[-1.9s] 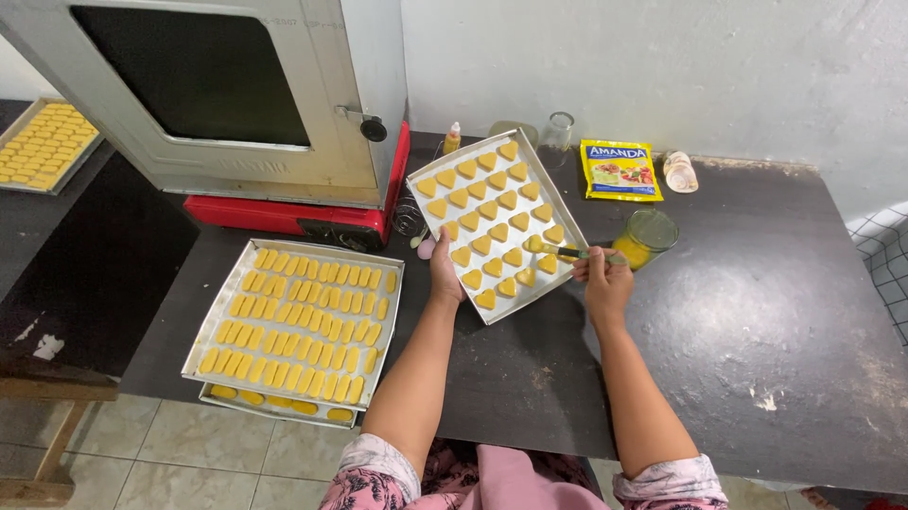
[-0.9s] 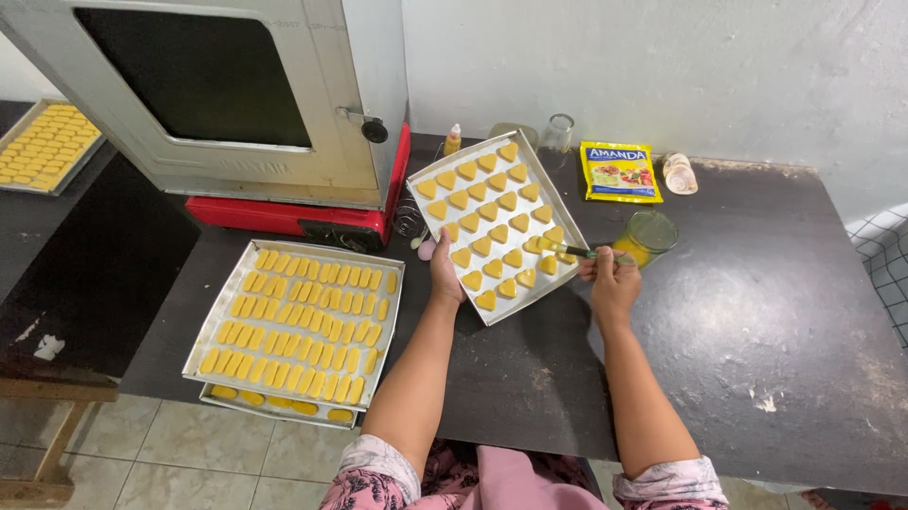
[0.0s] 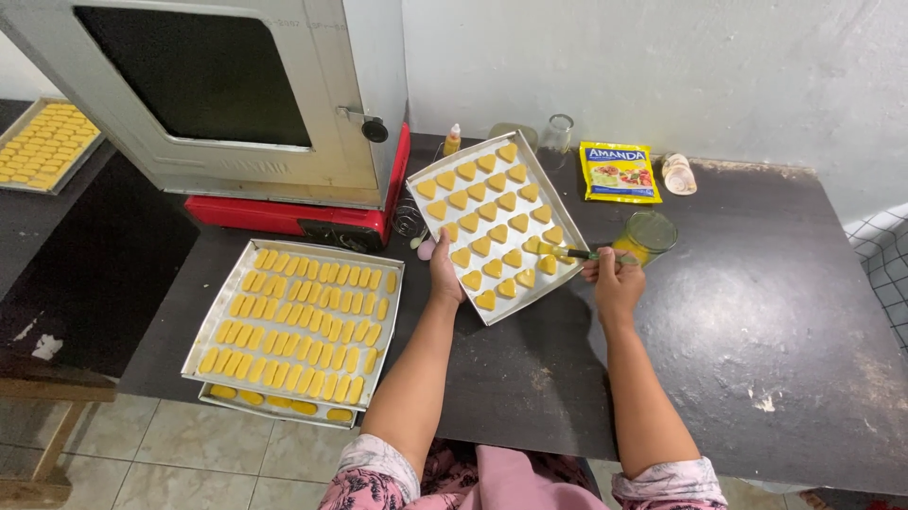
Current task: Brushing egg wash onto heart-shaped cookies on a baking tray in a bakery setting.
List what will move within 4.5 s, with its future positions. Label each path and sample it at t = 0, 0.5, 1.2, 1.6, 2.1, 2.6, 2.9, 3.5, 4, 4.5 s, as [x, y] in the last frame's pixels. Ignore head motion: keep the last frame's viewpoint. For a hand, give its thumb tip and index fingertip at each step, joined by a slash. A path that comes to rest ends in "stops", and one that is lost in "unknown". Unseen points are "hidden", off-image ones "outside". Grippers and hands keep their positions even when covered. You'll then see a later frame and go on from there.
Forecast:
green-handled pastry brush: [586, 255] [583, 252] [587, 255] [581, 252] [586, 255] [582, 250] [582, 253] [564, 261] [569, 266] [558, 262]
right hand: [611, 248]/[600, 253] [598, 253]/[589, 249] [602, 257]/[595, 253] [593, 255]/[584, 250] [601, 258]/[590, 253] [595, 254]/[587, 248] [597, 257]/[588, 252] [567, 260]/[560, 254] [578, 261]/[568, 263] [561, 261]/[555, 257]

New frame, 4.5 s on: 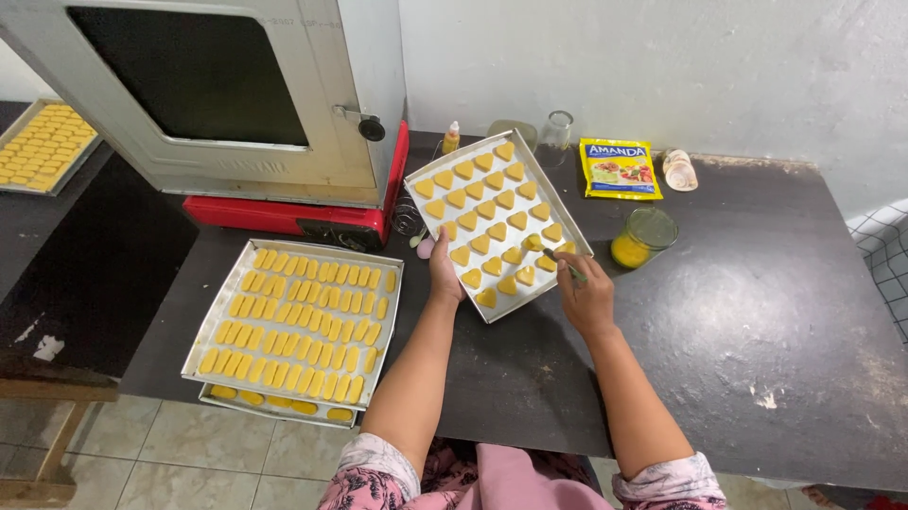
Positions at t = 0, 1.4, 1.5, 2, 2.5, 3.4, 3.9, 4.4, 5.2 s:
green-handled pastry brush: [558, 259] [566, 257] [566, 257] [567, 267] [665, 235] [664, 243] [684, 241] stops
right hand: [561, 259]/[554, 255] [573, 256]/[562, 252] [569, 256]/[561, 251] [571, 260]/[565, 264] [679, 247]/[684, 248] [674, 240]/[671, 239] [697, 243]/[698, 242] [707, 245]/[705, 244] [694, 243]/[696, 242]

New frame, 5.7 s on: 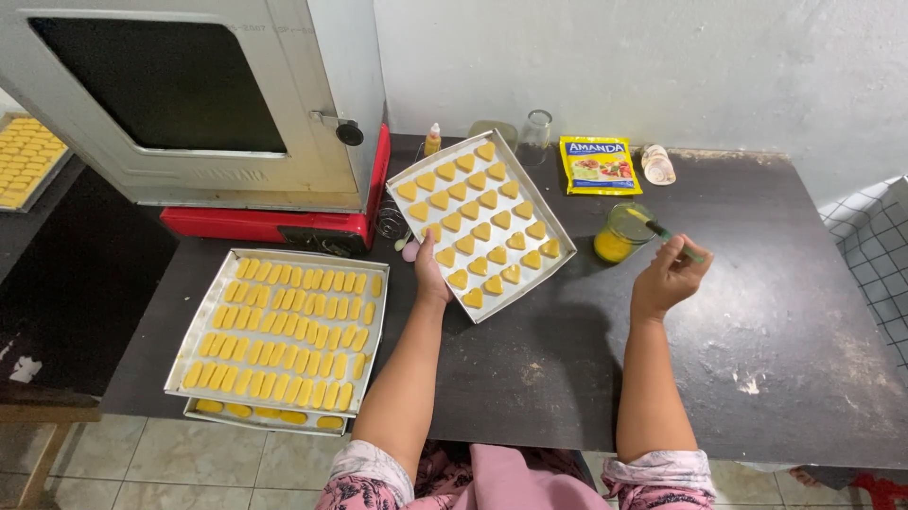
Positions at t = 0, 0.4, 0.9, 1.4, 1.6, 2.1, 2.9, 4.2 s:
green-handled pastry brush: [665, 235] [663, 232] [590, 237] [579, 241] [578, 242] [579, 244] [576, 242] [587, 243]
right hand: [681, 239]/[682, 239] [684, 244]/[685, 239] [610, 237]/[607, 235] [597, 238]/[587, 236] [594, 238]/[584, 236] [596, 242]/[589, 240] [589, 240]/[582, 238] [599, 242]/[591, 241]

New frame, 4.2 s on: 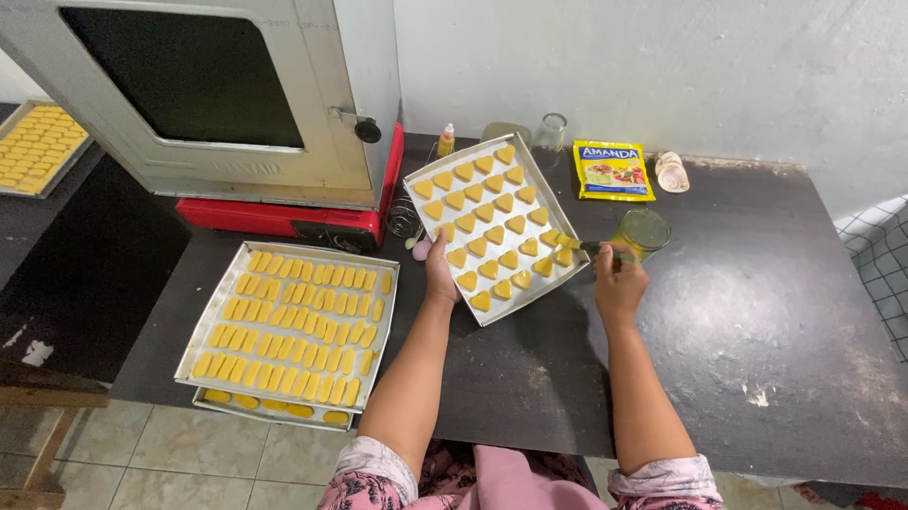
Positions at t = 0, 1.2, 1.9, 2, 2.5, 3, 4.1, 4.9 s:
green-handled pastry brush: [599, 248] [582, 250] [578, 258] [578, 260] [579, 250] [573, 261] stops
right hand: [610, 247]/[603, 246] [589, 252]/[583, 243] [580, 259]/[572, 254] [581, 261]/[572, 257] [583, 254]/[577, 244] [574, 261]/[567, 257] [580, 258]/[572, 250] [585, 262]/[575, 257]

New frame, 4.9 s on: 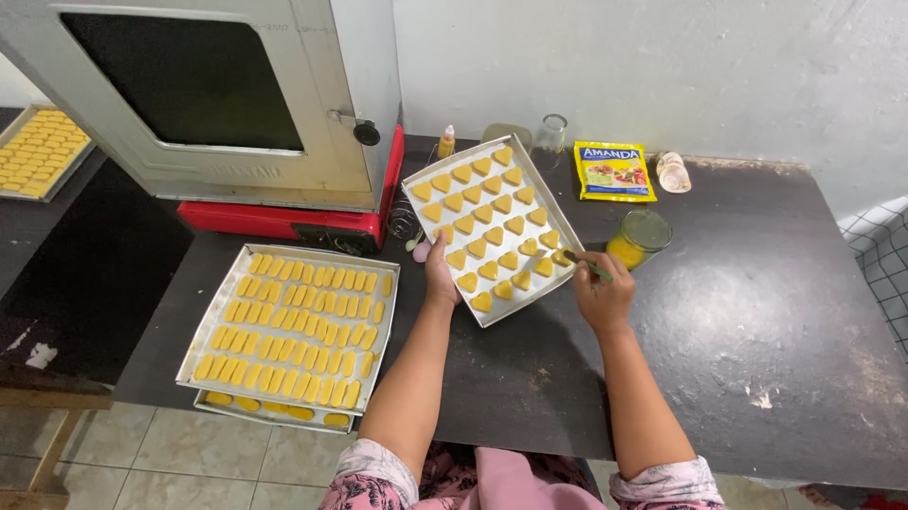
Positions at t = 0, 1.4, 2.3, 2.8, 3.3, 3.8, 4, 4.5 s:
green-handled pastry brush: [580, 262] [605, 246] [676, 242] [658, 244] [666, 241] [674, 243] [658, 243] [672, 240]
right hand: [586, 263]/[576, 258] [622, 244]/[613, 243] [687, 246]/[690, 244] [671, 241]/[664, 238] [677, 244]/[674, 237] [686, 252]/[685, 243] [670, 245]/[664, 238] [684, 248]/[681, 241]

